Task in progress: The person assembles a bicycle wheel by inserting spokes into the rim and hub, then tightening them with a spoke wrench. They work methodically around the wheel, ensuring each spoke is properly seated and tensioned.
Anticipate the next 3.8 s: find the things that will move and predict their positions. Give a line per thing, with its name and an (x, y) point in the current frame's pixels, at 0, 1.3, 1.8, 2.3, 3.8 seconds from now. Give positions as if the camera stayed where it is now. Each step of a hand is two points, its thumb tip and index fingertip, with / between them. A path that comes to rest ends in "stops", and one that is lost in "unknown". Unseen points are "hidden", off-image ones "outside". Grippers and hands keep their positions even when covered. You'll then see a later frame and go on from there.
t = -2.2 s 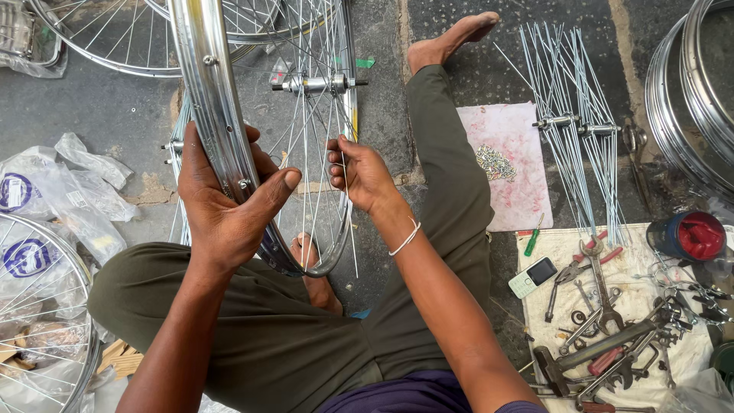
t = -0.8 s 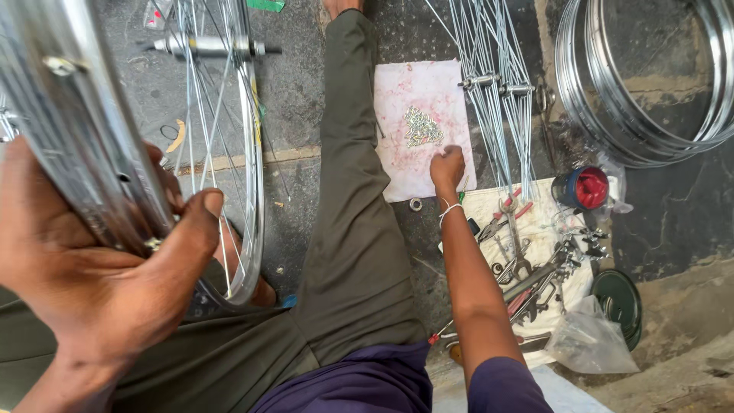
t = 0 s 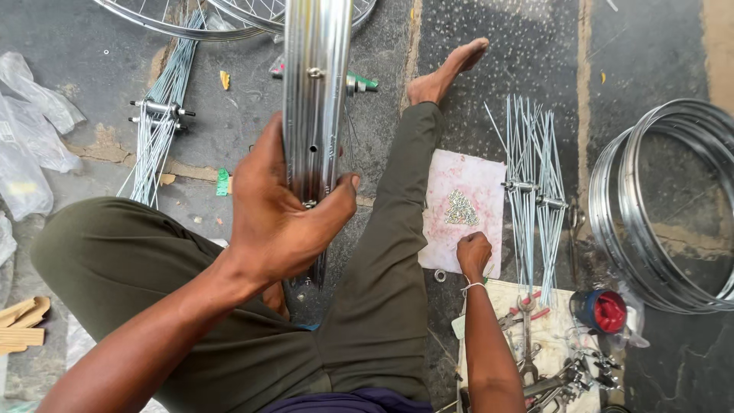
chrome spoked bicycle wheel: (315, 98) (279, 118) (275, 121) (279, 119) (277, 115)
left hand: (349, 182)/(326, 144) (344, 193)/(327, 137) (342, 178)/(331, 133) (347, 189)/(326, 154) (175, 155)/(174, 112)
right hand: (469, 238)/(470, 241) (309, 165)/(274, 126) (301, 169)/(251, 130) (291, 178)/(237, 130) (201, 164)/(185, 162)

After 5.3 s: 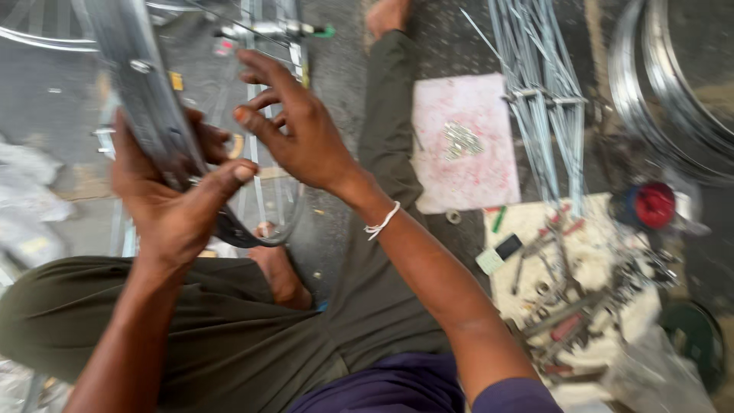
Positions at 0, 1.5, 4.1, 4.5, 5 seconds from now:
chrome spoked bicycle wheel: (206, 75) (213, 40) (193, 53) (225, 22) (227, 44)
small silver spoke nipple: hidden (282, 91) hidden (139, 86) (139, 90)
left hand: (239, 169)/(177, 117) (316, 136)/(277, 63) (129, 60)/outside (117, 87)/(122, 36) (122, 106)/(109, 60)
right hand: (245, 116)/(248, 67) (307, 95)/(277, 61) outside (174, 67)/(140, 62) (168, 104)/(147, 77)

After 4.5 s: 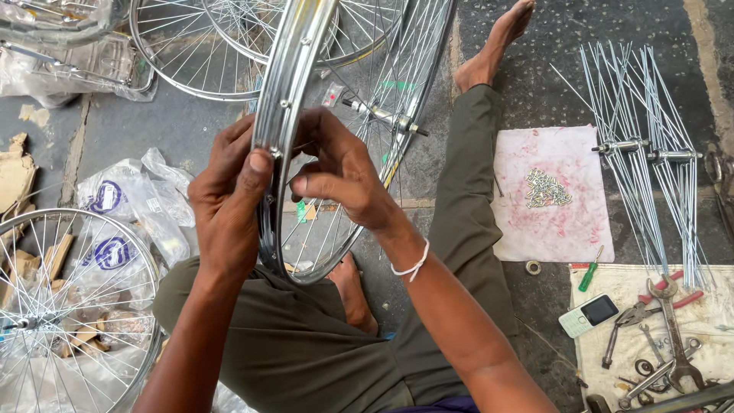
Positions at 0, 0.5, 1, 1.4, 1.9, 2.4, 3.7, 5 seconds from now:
chrome spoked bicycle wheel: (338, 109) (339, 121) (338, 122) (344, 118) (341, 106) (327, 107) (324, 81) (319, 82)
left hand: (263, 154)/(272, 119) (263, 164)/(261, 133) (264, 167)/(262, 136) (266, 167)/(266, 133) (270, 184)/(264, 158) (336, 179)/(300, 144) (356, 227)/(331, 200) (346, 183)/(315, 145)
right hand: (300, 139)/(280, 134) (291, 163)/(282, 144) (299, 159)/(278, 154) (307, 152)/(281, 158) (329, 176)/(332, 140) (393, 168)/(399, 157) (384, 132)/(391, 137) (579, 200)/(596, 195)

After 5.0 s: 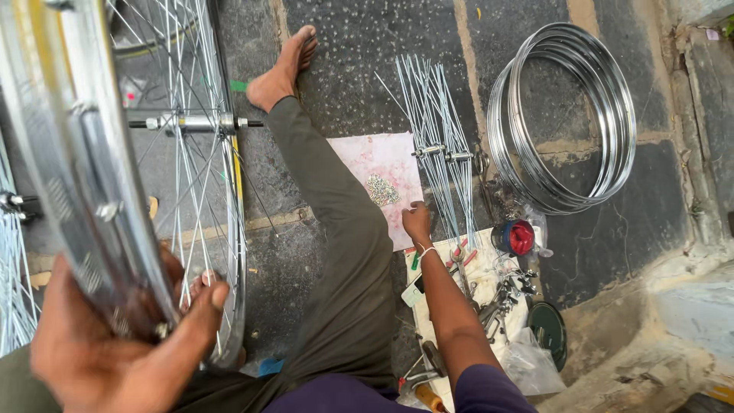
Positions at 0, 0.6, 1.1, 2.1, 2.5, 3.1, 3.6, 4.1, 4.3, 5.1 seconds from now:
chrome spoked bicycle wheel: (132, 143) (208, 103) (202, 102) (213, 109) (218, 127) (178, 165) (186, 172) (194, 141) (201, 138) (228, 136)
left hand: (209, 284)/(145, 240) (254, 275)/(206, 219) (273, 228)/(239, 171) (302, 229)/(280, 186) (312, 232)/(283, 184) (306, 250)/(285, 195) (252, 227)/(247, 190) (168, 225)/(157, 174) (149, 228)/(136, 174) (138, 223)/(123, 179)
right hand: (400, 202)/(409, 195) (383, 197)/(390, 192) (384, 186)/(388, 181) (418, 128)/(413, 125) (293, 225)/(268, 201) (269, 236)/(206, 212) (321, 177)/(300, 160) (211, 223)/(172, 188) (183, 201)/(155, 195) (168, 212)/(112, 210)

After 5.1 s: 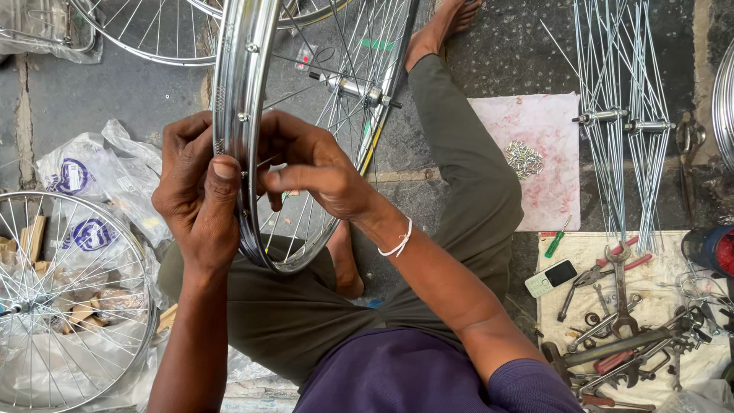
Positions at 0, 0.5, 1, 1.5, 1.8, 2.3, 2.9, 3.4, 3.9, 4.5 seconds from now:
chrome spoked bicycle wheel: (310, 98) (308, 100) (310, 100) (314, 99) (308, 99) (296, 99) (280, 106) (254, 75) (268, 86) (266, 107)
left hand: (229, 164)/(235, 130) (229, 162)/(235, 127) (232, 143)/(240, 114) (263, 142)/(264, 76) (255, 124)/(261, 68) (297, 192)/(253, 146) (296, 163)/(257, 100) (308, 202)/(270, 128) (325, 210)/(315, 144) (353, 220)/(331, 155)
right hand: (265, 160)/(234, 154) (272, 153)/(247, 152) (288, 128)/(290, 156) (304, 128)/(295, 151) (301, 118)/(296, 147) (322, 157)/(330, 147) (497, 135)/(512, 111) (487, 170)/(495, 170) (515, 135)/(514, 135) (311, 185)/(272, 154)

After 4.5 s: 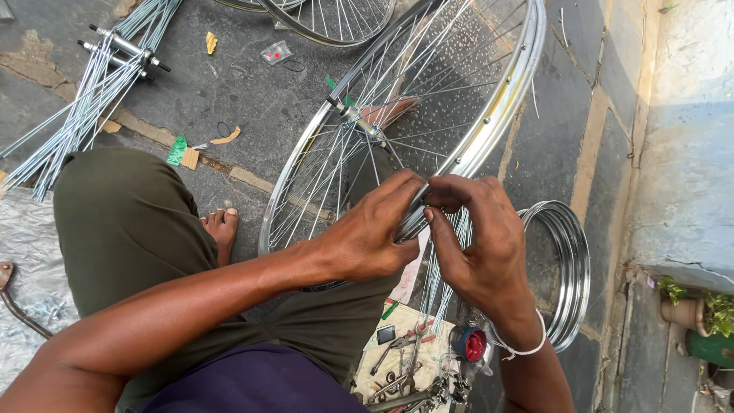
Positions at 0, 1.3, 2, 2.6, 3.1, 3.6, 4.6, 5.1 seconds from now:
chrome spoked bicycle wheel: (396, 132) (425, 135) (422, 142) (413, 134) (409, 136) (393, 128) (407, 143) (381, 136)
left hand: (413, 246)/(431, 195) (367, 169)/(356, 128) (374, 159)/(362, 118) (355, 157)/(345, 113) (353, 159)/(344, 115) (330, 201)/(316, 205) (378, 240)/(381, 195) (364, 214)/(350, 180)
right hand: (431, 210)/(439, 179) (347, 180)/(327, 141) (376, 172)/(352, 154) (352, 160)/(338, 141) (352, 162)/(337, 136) (335, 176)/(330, 172) (370, 193)/(371, 165) (411, 261)/(415, 260)

